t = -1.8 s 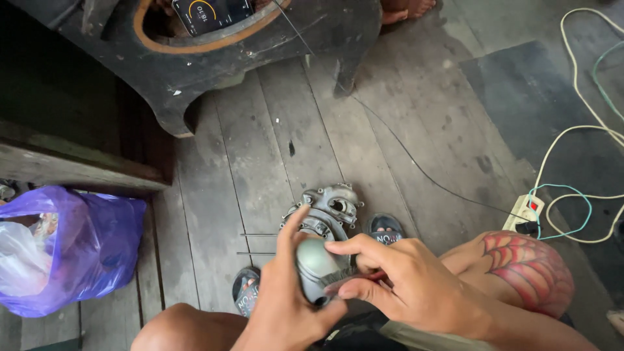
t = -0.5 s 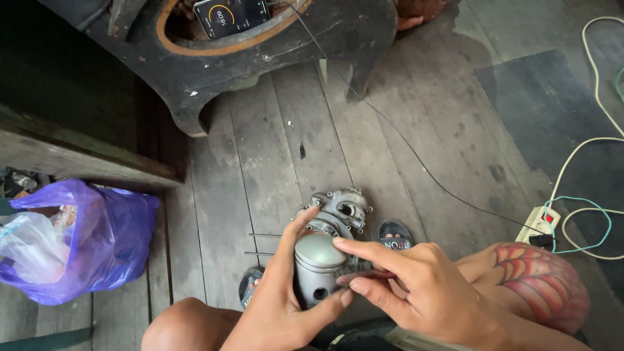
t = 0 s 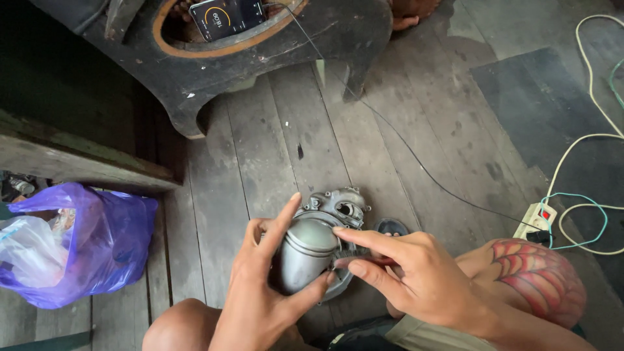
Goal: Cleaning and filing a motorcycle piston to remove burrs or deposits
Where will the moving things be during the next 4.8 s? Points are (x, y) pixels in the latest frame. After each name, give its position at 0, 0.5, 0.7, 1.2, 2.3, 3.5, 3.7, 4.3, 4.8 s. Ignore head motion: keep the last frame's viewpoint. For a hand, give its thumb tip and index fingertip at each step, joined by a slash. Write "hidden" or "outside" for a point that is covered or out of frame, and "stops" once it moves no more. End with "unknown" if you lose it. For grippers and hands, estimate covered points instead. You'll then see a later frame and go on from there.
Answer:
silver metal piston: (306, 255) (317, 244) (312, 250) (338, 252) (332, 260) (355, 276) (351, 272) (341, 263) (346, 261)
red-handled small brush: (371, 261) (379, 255) (382, 257) (375, 254) (392, 270) (405, 266) (402, 262) (403, 247) (391, 264)
left hand: (331, 279)/(296, 196) (333, 266)/(307, 214) (333, 268)/(301, 215) (357, 270)/(322, 227) (328, 280)/(341, 236) (365, 301)/(353, 239) (364, 292)/(350, 233) (361, 283)/(334, 232) (365, 280)/(343, 230)
right hand: (352, 268)/(337, 230) (354, 257)/(347, 221) (361, 258)/(346, 220) (356, 254)/(349, 224) (382, 279)/(363, 233) (387, 268)/(393, 269) (384, 267)/(376, 244) (384, 261)/(375, 240) (378, 266)/(370, 248)

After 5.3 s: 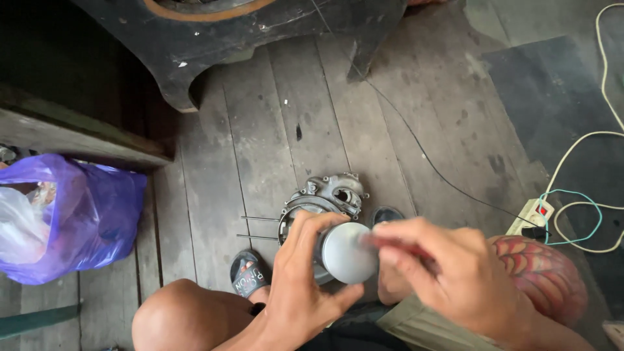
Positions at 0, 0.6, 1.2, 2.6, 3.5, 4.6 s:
red-handled small brush: (405, 248) (396, 268) (407, 256) (415, 244) (428, 249) (405, 272)
left hand: (358, 279)/(344, 223) (357, 279)/(350, 223) (355, 277)/(348, 220) (357, 275)/(348, 217) (374, 299)/(341, 219) (365, 280)/(341, 205)
right hand: (383, 264)/(374, 241) (374, 278)/(369, 258) (384, 268)/(381, 254) (400, 249)/(399, 229) (410, 253)/(403, 224) (388, 284)/(376, 228)

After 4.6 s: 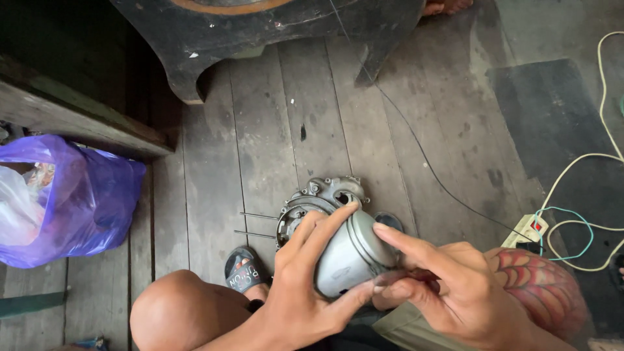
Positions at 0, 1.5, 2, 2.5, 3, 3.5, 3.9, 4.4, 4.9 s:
silver metal piston: (353, 255) (320, 259) (329, 276) (340, 254) (357, 254) (358, 253) (362, 341) outside (330, 231)
red-handled small brush: (414, 276) hidden hidden hidden (406, 264) (418, 249) (392, 307) (401, 274) (409, 244)
left hand: (376, 281)/(356, 205) (339, 273)/(341, 223) (325, 281)/(345, 273) (368, 251)/(366, 256) (348, 244)/(360, 214) (361, 296)/(344, 253) (323, 326)/(322, 323) (311, 339)/(344, 262) (297, 211)/(342, 199)
right hand: (397, 286)/(387, 230) (389, 285)/(364, 246) unknown

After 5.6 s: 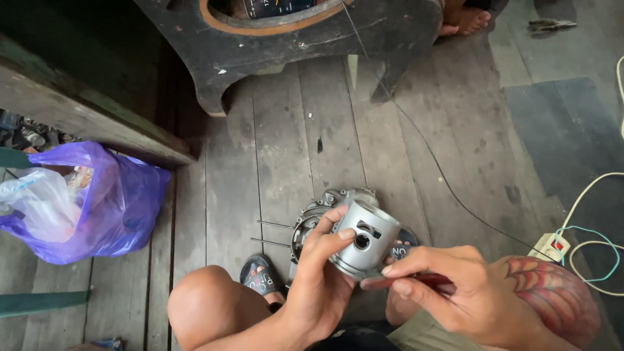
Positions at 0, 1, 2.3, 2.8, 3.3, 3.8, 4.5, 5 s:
silver metal piston: (364, 238) (360, 239) (354, 245) (359, 249) (354, 232) (361, 244) (340, 234) (361, 250)
red-handled small brush: (409, 280) (413, 267) (406, 273) (403, 283) (414, 263) (423, 281) (421, 270) (428, 268)
left hand: (351, 233)/(353, 216) (360, 232)/(362, 207) (345, 250)/(351, 218) (353, 260)/(349, 219) (373, 257)/(333, 205) (378, 269)/(346, 242) (353, 261)/(347, 213) (338, 257)/(374, 218)
right hand: (399, 285)/(391, 277) (399, 270)/(399, 262) (396, 276)/(396, 268) (390, 290)/(394, 276) (402, 266)/(404, 254) (394, 272)/(385, 278) (403, 269)/(397, 261) (409, 268)/(402, 258)

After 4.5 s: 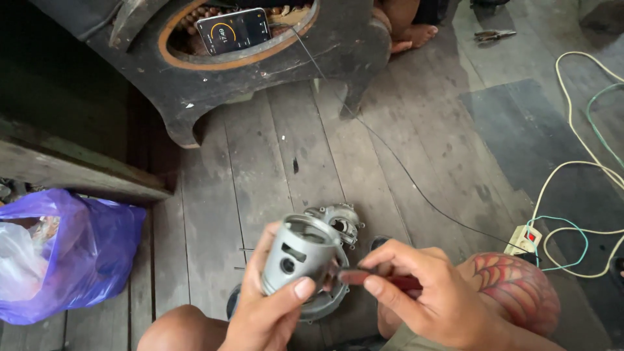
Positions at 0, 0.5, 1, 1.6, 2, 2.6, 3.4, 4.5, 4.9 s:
silver metal piston: (299, 257) (318, 272) (310, 272) (306, 270) (308, 285) (314, 274) (265, 272) (309, 299) (292, 308)
red-handled small brush: (385, 282) (391, 279) (382, 287) (361, 287) (361, 295) (378, 288) (355, 288) (363, 305) (358, 310)
left hand: (311, 284)/(308, 236) (291, 282)/(332, 237) (295, 265)/(309, 247) (277, 274)/(290, 251) (324, 320)/(285, 256) (357, 300)/(294, 245) (259, 332)/(245, 245) (316, 269)/(318, 277) (292, 279)/(303, 277)
right hand: (367, 283)/(363, 276) (372, 281)/(367, 272) (359, 309)/(346, 261) (347, 298)/(348, 287) (350, 305)/(351, 299) (362, 283)/(373, 284) (361, 294)/(356, 310) (359, 302)/(364, 310) (371, 323)/(356, 315)

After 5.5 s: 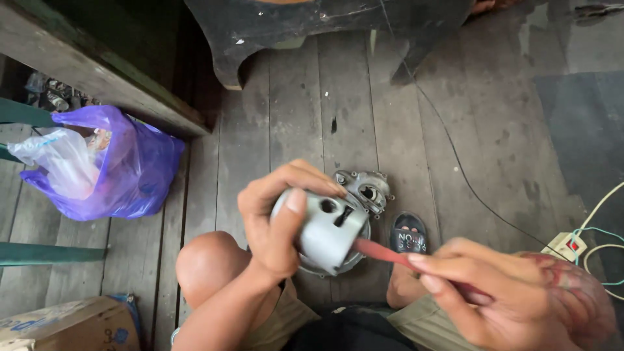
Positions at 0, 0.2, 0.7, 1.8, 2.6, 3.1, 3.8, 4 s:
silver metal piston: (324, 228) (360, 252) (339, 244) (383, 212) (266, 194) (346, 192) (399, 232) (396, 228)
red-handled small brush: (414, 263) (426, 271) (417, 271) (448, 255) (412, 264) (417, 238) (424, 282) (421, 250)
left hand: (304, 196)/(335, 198) (363, 232)/(372, 220) (330, 215)/(350, 217) (384, 240)/(371, 178) (208, 237)/(238, 165) (331, 211)/(335, 169) (400, 282)/(376, 200) (406, 273)/(375, 199)
right hand: (433, 272)/(414, 257) (399, 266)/(397, 274) (405, 275)/(394, 266) (421, 248)/(425, 242) (420, 274)/(406, 272) (429, 251)/(404, 239) (422, 259)/(419, 299) (414, 252)/(414, 281)

